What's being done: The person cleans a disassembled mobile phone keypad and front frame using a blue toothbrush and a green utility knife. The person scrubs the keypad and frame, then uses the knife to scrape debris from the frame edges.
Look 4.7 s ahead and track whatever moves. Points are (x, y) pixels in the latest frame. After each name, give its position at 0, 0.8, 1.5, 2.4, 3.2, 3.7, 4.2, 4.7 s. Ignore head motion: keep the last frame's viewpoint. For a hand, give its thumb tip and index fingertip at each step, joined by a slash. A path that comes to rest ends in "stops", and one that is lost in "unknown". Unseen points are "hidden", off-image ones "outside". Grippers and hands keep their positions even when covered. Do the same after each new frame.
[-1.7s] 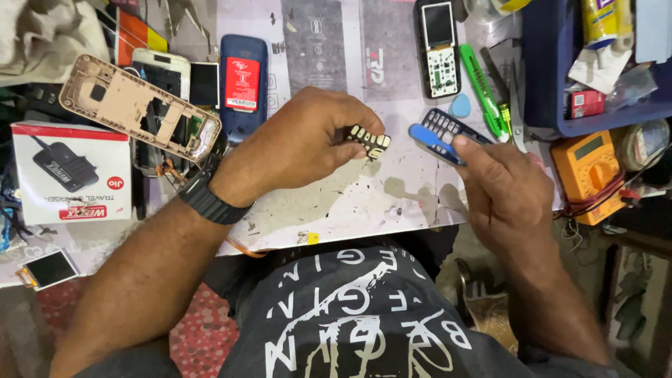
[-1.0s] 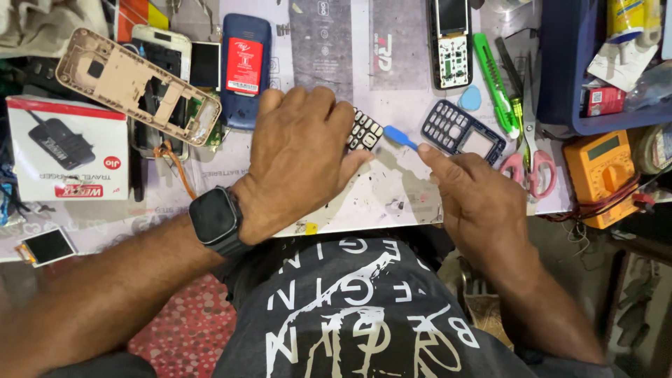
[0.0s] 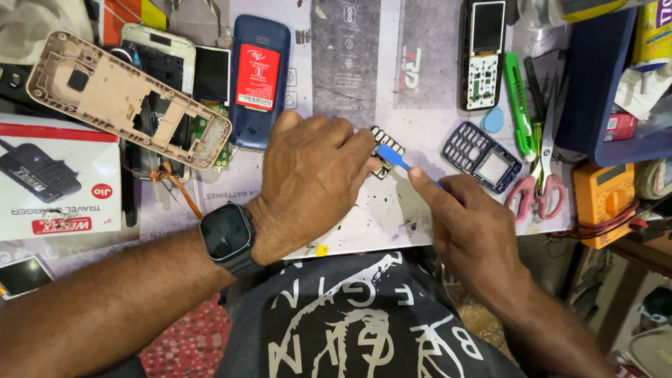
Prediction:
phone keypad membrane: (384, 152) (384, 150) (381, 159) (390, 210) (377, 177) (401, 170) (449, 245) (447, 246)
blue toothbrush: (418, 174) (408, 159) (408, 137) (476, 177) (458, 199) (456, 194) (561, 245) (555, 257)
left hand: (379, 163)/(362, 156) (379, 165)/(355, 165) (380, 171)/(370, 140) (390, 226)/(411, 195) (376, 189)/(391, 168) (395, 188)/(417, 162) (435, 252)/(478, 229) (436, 254)/(495, 235)
right hand: (442, 217)/(413, 167) (440, 201)/(412, 162) (395, 169)/(407, 154) (426, 195)/(434, 171) (454, 195)/(444, 184) (479, 205)/(475, 193) (576, 243)/(584, 249) (555, 250)/(560, 252)

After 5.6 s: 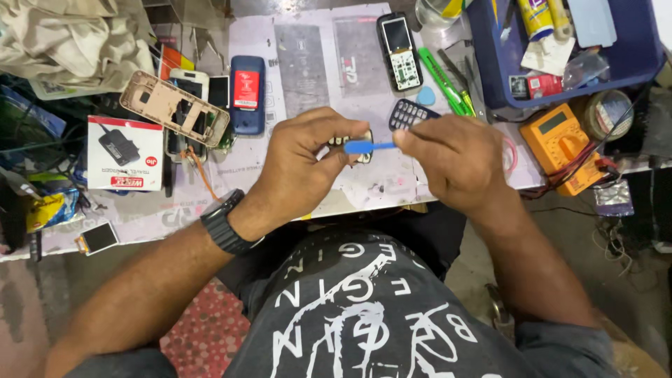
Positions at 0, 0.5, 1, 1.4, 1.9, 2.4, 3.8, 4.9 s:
phone keypad membrane: (352, 146) (360, 146) (359, 127) (349, 134) (346, 137) (354, 139) (352, 124) (357, 133)
blue toothbrush: (394, 145) (439, 130) (435, 133) (434, 147) (417, 139) (391, 140) (398, 146) (413, 154)
left hand: (351, 156)/(364, 130) (358, 156)/(373, 105) (371, 154)/(370, 122) (357, 155)/(363, 122) (358, 153)/(363, 125) (363, 156)/(373, 128) (352, 149)/(355, 123) (358, 156)/(364, 131)
right hand: (424, 134)/(415, 130) (423, 141)/(426, 118) (386, 146)/(401, 131) (435, 157)/(441, 137) (425, 139)/(418, 136) (416, 141)/(406, 138) (420, 152)/(418, 142) (421, 154)/(417, 149)

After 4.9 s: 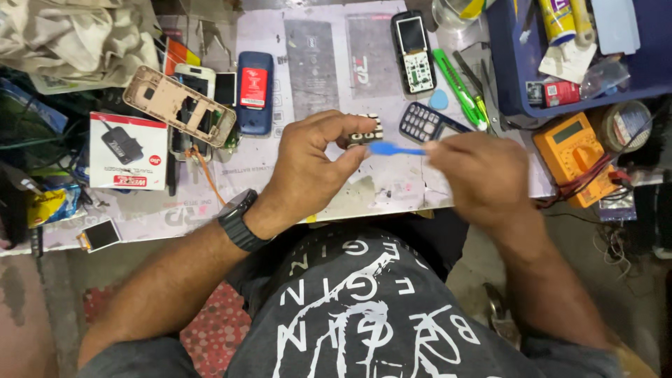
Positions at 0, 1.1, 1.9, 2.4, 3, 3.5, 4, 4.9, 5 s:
phone keypad membrane: (363, 129) (361, 131) (350, 123) (369, 149) (354, 138) (353, 130) (363, 136) (364, 121) (359, 124)
blue toothbrush: (420, 151) (408, 145) (446, 133) (426, 117) (416, 161) (382, 149) (393, 156) (393, 144) (411, 152)
left hand: (364, 152)/(370, 126) (365, 147)/(371, 124) (355, 144)/(360, 117) (370, 173)/(376, 139) (352, 157)/(361, 130) (345, 151)/(353, 128) (351, 150)/(361, 127) (356, 143)/(361, 118) (354, 142)/(358, 117)
right hand: (428, 151)/(424, 145) (413, 144)/(409, 135) (451, 137)/(450, 130) (395, 142)/(400, 120) (417, 164)/(413, 138) (403, 162)/(394, 141) (405, 163)/(398, 142) (408, 158)/(404, 136) (409, 158)/(405, 134)

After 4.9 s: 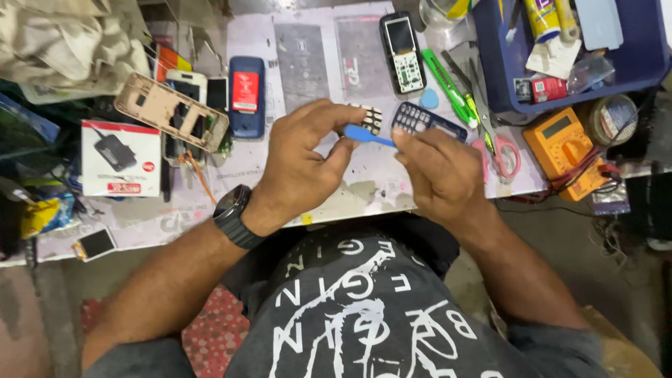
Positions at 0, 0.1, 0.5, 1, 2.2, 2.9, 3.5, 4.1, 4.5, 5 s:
phone keypad membrane: (363, 121) (358, 124) (373, 126) (370, 149) (352, 155) (363, 152) (349, 147) (346, 152) stops
blue toothbrush: (392, 144) (409, 152) (395, 143) (439, 130) (400, 151) (416, 143) (415, 153) (413, 155) (395, 148) (396, 146)
left hand: (355, 143)/(360, 118) (353, 142)/(357, 117) (359, 146)/(364, 122) (359, 165)/(369, 120) (353, 155)/(353, 148) (362, 159)/(355, 127) (359, 152)/(356, 130) (354, 155)/(355, 139) stops
right hand: (407, 157)/(403, 135) (408, 158)/(404, 134) (409, 159)/(406, 136) (424, 149)/(428, 119) (406, 157)/(404, 134) (387, 156)/(393, 137) (374, 161)/(389, 144) (431, 154)/(420, 148) (432, 142)/(419, 142) (431, 136)/(417, 135)

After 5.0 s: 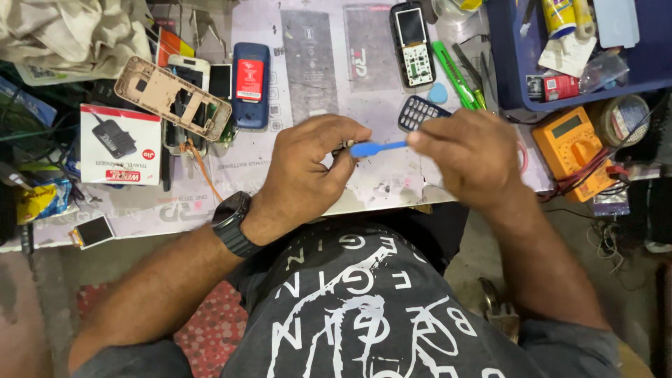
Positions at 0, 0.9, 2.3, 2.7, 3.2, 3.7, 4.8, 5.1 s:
phone keypad membrane: (345, 149) (349, 155) (344, 147) (353, 179) (358, 195) (331, 199) (336, 186) (340, 188)
blue toothbrush: (401, 145) (406, 150) hidden hidden hidden hidden (469, 221) (473, 178)
pink-handled scissors: (494, 101) (494, 101) (494, 101) (494, 101) (494, 101) (494, 101) (494, 101) (464, 188)
left hand: (353, 151)/(361, 135) (360, 155)/(367, 139) (352, 153)/(350, 136) (354, 183)/(355, 170) (360, 193)/(361, 182) (336, 202)/(332, 189) (345, 181)/(340, 163) (348, 187)/(342, 168)
right hand: (438, 135)/(424, 134) (440, 140)/(428, 140) (370, 216)/(362, 208) (356, 184)/(353, 176) (347, 165)/(346, 158) (359, 215)/(362, 207) (448, 247)/(480, 212) (449, 208)/(482, 174)

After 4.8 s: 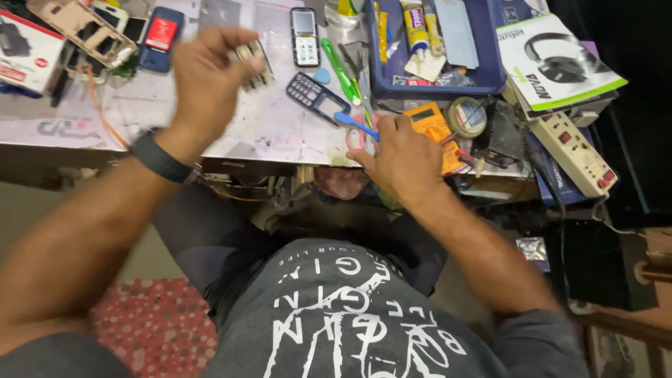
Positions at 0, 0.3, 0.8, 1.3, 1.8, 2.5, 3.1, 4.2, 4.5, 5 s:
phone keypad membrane: (253, 63) (263, 95) (281, 103) (274, 108) (265, 113) (244, 114) (309, 89) (307, 117) stops
blue toothbrush: (372, 132) (382, 107) (482, 106) hidden hidden (379, 128) (375, 96) (371, 114) (354, 123) (368, 108)
pink-handled scissors: (363, 118) (372, 102) (415, 97) (117, 79) hidden hidden hidden hidden hidden hidden
left hand: (262, 61)/(258, 38) (271, 96)/(267, 76) (286, 106)/(283, 88) (296, 118)/(290, 98) (272, 115)/(274, 103) (254, 115)/(247, 98) (315, 99)/(327, 76) (313, 119)/(320, 102) (315, 121)/(324, 104) (313, 125)/(316, 88)
right hand: (353, 156)/(382, 126) (361, 133)/(389, 106) (431, 112)/(434, 100) (104, 62)/(108, 61) (147, 42)/(158, 38) (365, 130)/(375, 113) (384, 110)/(371, 75) (379, 119)/(358, 104) (370, 130)/(354, 115) (380, 116)/(362, 100)

